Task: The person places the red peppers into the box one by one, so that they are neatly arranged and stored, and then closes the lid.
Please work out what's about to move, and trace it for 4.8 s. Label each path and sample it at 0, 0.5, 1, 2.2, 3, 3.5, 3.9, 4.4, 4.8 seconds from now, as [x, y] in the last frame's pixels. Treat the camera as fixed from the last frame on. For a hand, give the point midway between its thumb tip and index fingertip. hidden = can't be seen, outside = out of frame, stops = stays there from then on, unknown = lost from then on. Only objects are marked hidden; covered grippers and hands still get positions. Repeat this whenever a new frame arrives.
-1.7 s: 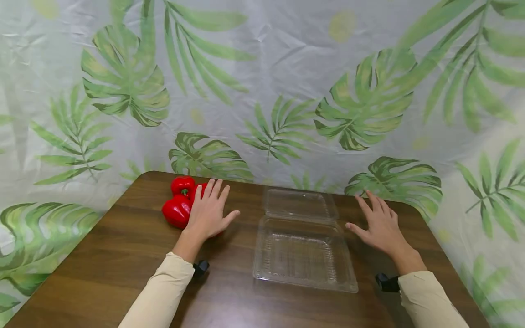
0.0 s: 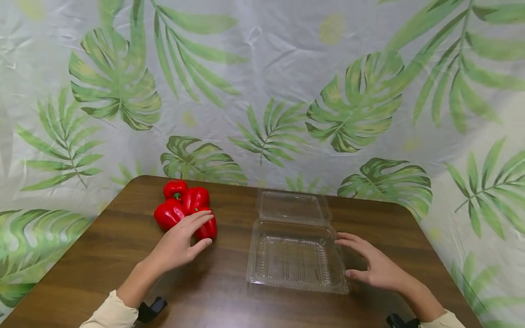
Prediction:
left hand: [217, 228] [206, 225] [186, 206] [181, 209] [178, 215] [177, 218] stops
right hand: [341, 254] [336, 256] [335, 256] [337, 257] [335, 257] [334, 256] [331, 255] stops

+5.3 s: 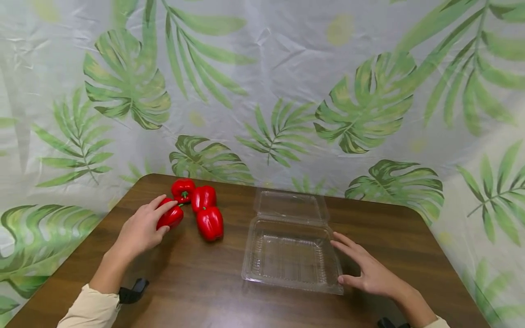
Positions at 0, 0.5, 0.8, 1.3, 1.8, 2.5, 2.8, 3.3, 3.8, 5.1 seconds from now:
red bell pepper: [169, 213] [187, 209] [198, 210] [219, 212] [236, 215] [258, 226] [266, 227] [280, 231] [284, 234] [301, 239]
left hand: [177, 214] [195, 210] [206, 213] [227, 213] [244, 218] [267, 229] [275, 231] [288, 233] [293, 235] [308, 242]

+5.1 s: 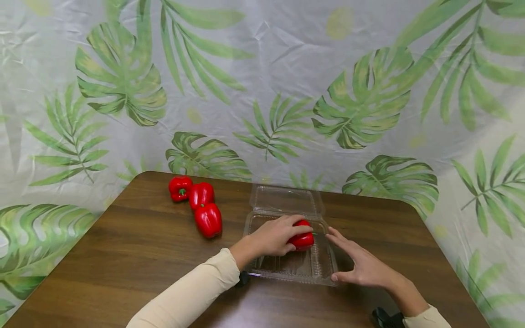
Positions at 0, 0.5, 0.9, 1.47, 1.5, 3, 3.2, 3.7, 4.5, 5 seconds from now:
left hand: [307, 238] [316, 239] [315, 239] [317, 238] [317, 239] [238, 195] [226, 197] [215, 213] [219, 217] [217, 218]

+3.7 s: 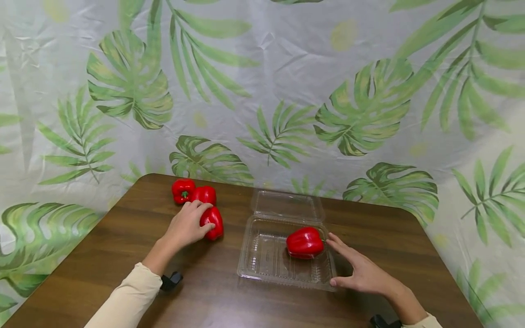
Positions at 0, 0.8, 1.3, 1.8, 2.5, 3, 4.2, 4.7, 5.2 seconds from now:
red bell pepper: [212, 223] [215, 226] [215, 227] [215, 226] [215, 227] [216, 221] [232, 221] [261, 229] [273, 238]
left hand: [217, 216] [221, 220] [219, 221] [220, 222] [220, 222] [221, 215] [237, 218] [266, 227] [278, 238]

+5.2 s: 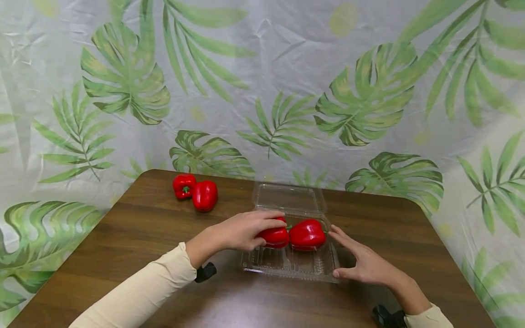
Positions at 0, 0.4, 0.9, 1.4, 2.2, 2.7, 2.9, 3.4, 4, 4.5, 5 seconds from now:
left hand: [279, 232] [279, 235] [277, 234] [278, 231] [277, 231] [276, 230] [275, 229] [269, 218] [242, 195] [222, 185] [214, 189]

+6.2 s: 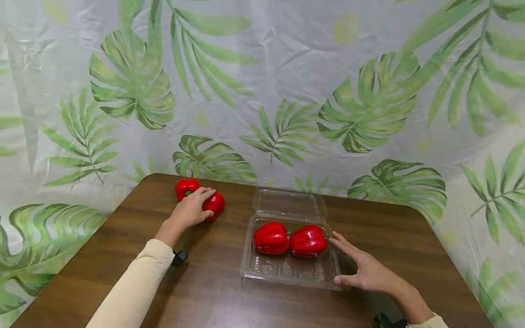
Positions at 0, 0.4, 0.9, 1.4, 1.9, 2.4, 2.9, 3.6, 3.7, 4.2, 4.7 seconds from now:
red bell pepper: [212, 205] [212, 206] [212, 205] [214, 207] [216, 212] [221, 220] [235, 231] [260, 244] [263, 245] [273, 253] [273, 258]
left hand: [218, 201] [219, 201] [218, 201] [220, 203] [223, 207] [227, 218] [240, 230] [264, 244] [268, 246] [279, 254] [279, 258]

